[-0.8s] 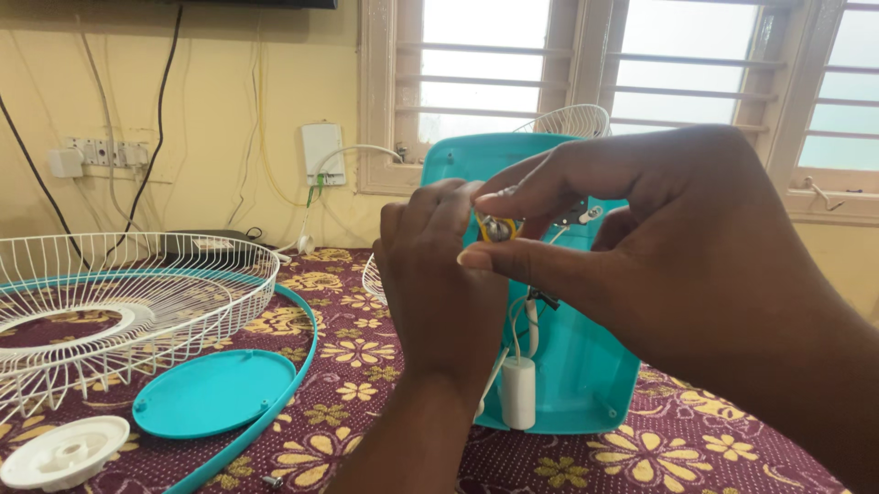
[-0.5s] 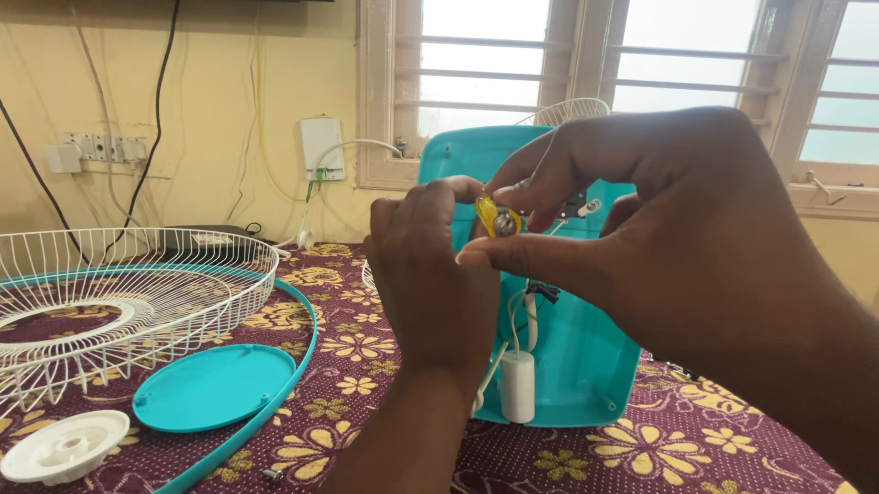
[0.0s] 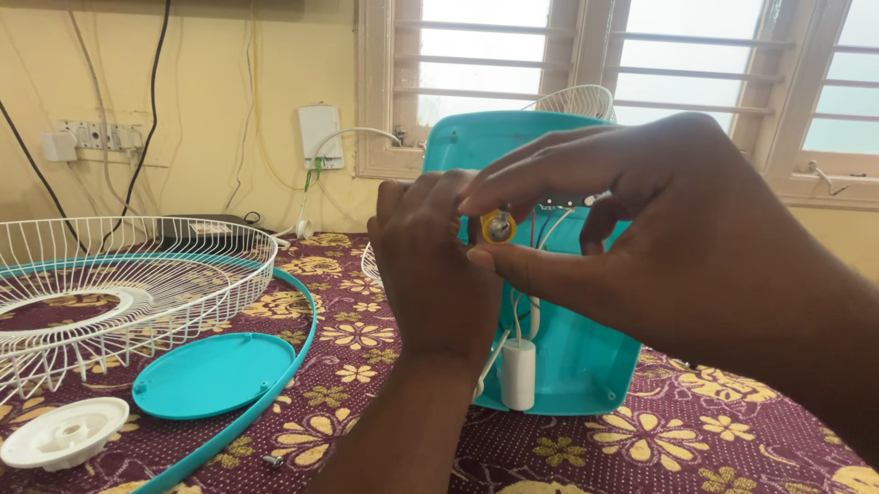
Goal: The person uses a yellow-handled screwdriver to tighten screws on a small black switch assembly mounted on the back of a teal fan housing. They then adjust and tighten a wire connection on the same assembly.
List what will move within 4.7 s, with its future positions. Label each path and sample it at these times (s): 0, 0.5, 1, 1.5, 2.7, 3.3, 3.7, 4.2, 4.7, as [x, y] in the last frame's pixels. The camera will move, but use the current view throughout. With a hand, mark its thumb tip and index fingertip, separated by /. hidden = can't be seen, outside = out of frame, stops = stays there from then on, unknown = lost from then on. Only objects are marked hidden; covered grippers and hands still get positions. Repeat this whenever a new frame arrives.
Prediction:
yellow-handled screwdriver: [497, 226] [497, 216] [523, 171] [523, 172] [532, 151] [527, 156] [533, 169] [514, 176] [502, 185]
left hand: [480, 219]/[485, 190] [496, 198]/[490, 176] [486, 203]/[471, 182] [482, 199]/[475, 178] [478, 194]/[474, 176] [475, 191]/[477, 182] [473, 194]/[475, 181] stops
right hand: [492, 264]/[473, 220] [485, 255]/[506, 212] [504, 195]/[505, 155] [512, 194]/[513, 161] [544, 162]/[528, 129] [529, 161]/[551, 139] [524, 190]/[569, 163] [510, 215]/[503, 167] [510, 211]/[499, 169]

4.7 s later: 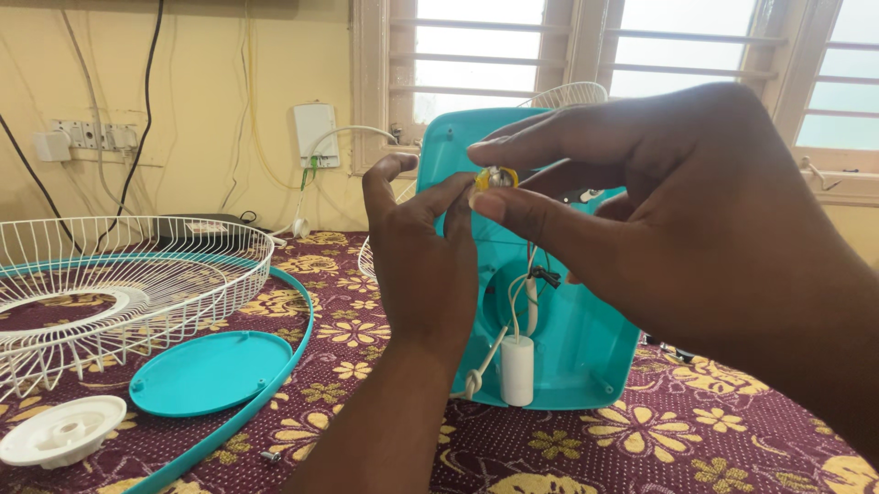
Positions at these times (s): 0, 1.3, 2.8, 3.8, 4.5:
yellow-handled screwdriver: [494, 180] [499, 187] [529, 155] [519, 162] [531, 183]
right hand: [503, 206]/[491, 164] [503, 219]/[518, 202] [536, 165]/[534, 128] [541, 174]/[542, 138] [530, 213]/[570, 187]

